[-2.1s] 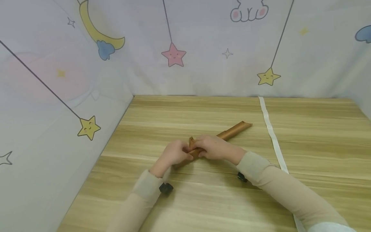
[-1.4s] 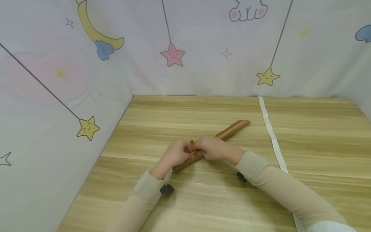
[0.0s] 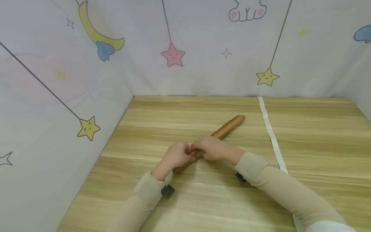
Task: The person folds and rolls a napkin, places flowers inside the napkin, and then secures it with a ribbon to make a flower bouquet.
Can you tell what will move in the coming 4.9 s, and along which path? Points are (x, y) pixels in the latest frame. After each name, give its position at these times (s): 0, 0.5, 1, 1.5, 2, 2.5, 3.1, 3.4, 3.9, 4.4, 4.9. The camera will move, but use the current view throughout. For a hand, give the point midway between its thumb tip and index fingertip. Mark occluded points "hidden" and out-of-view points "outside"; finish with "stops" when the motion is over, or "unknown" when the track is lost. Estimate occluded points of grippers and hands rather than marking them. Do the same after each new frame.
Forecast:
rolled brown satin napkin: (209, 141) (208, 141) (206, 142) (206, 143) (207, 146) (211, 150) (217, 157) (218, 158) stops
left hand: (189, 157) (190, 157) (188, 157) (193, 154) (196, 158) (204, 158) (210, 163) stops
right hand: (191, 151) (193, 152) (194, 152) (193, 153) (197, 155) (205, 158) (209, 162) (220, 151) (245, 134) (263, 125) (267, 129)

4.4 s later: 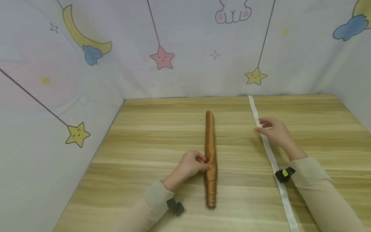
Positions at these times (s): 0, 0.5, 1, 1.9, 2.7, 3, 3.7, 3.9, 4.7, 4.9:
white ribbon: (269, 151) (269, 151) (269, 148) (264, 148) (254, 151) (250, 156) (241, 157) (241, 155) (217, 136) (215, 131)
left hand: (205, 164) (206, 164) (206, 164) (207, 162) (210, 157) (212, 153) (218, 147) (217, 148) (199, 136) (194, 131)
right hand: (252, 123) (257, 127) (256, 135) (249, 131) (232, 136) (225, 142) (216, 150) (216, 149) (224, 140) (226, 136)

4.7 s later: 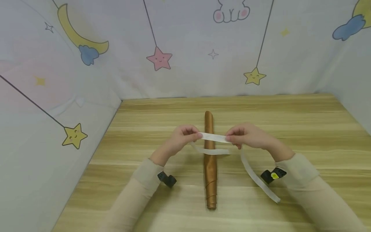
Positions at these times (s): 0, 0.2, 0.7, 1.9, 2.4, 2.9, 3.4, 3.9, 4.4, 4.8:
white ribbon: (216, 138) (214, 133) (212, 121) (208, 107) (208, 112) (208, 116) (208, 117) (208, 120) (208, 124) (208, 126)
left hand: (198, 137) (192, 131) (188, 120) (190, 107) (193, 112) (190, 115) (189, 117) (188, 121) (187, 124) (187, 127)
right hand: (223, 141) (225, 137) (228, 123) (218, 109) (217, 114) (219, 117) (220, 119) (220, 121) (219, 124) (219, 126)

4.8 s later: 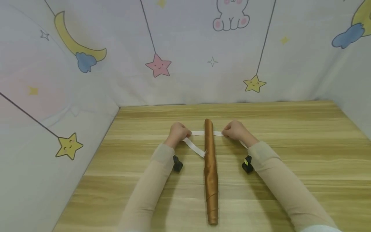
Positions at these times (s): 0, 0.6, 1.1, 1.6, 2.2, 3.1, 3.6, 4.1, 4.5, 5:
white ribbon: (208, 133) (208, 136) (208, 139) (210, 140) (210, 144) (210, 148) (210, 151) (211, 154) (211, 155) (211, 158)
left hand: (187, 134) (198, 140) (203, 145) (204, 145) (205, 148) (204, 155) (206, 157) (207, 166) stops
right hand: (220, 134) (214, 136) (211, 141) (210, 143) (208, 146) (210, 153) (211, 153) (210, 159) (210, 163) (212, 166)

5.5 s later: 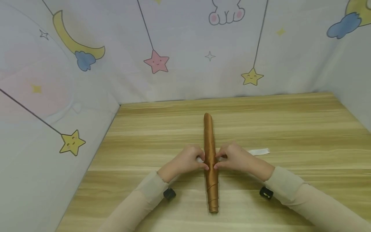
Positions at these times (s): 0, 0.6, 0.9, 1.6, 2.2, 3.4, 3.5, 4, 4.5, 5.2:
white ribbon: (209, 155) (210, 155) (211, 151) (211, 149) (211, 149) (212, 149) (212, 148) (214, 147) (212, 141) (212, 135)
left hand: (202, 165) (199, 163) (191, 154) (179, 145) (178, 142) (188, 136) (191, 135) (200, 133) (207, 133) (207, 130)
right hand: (212, 163) (216, 158) (225, 150) (232, 146) (233, 146) (233, 138) (231, 137) (218, 132) (209, 130) (207, 134)

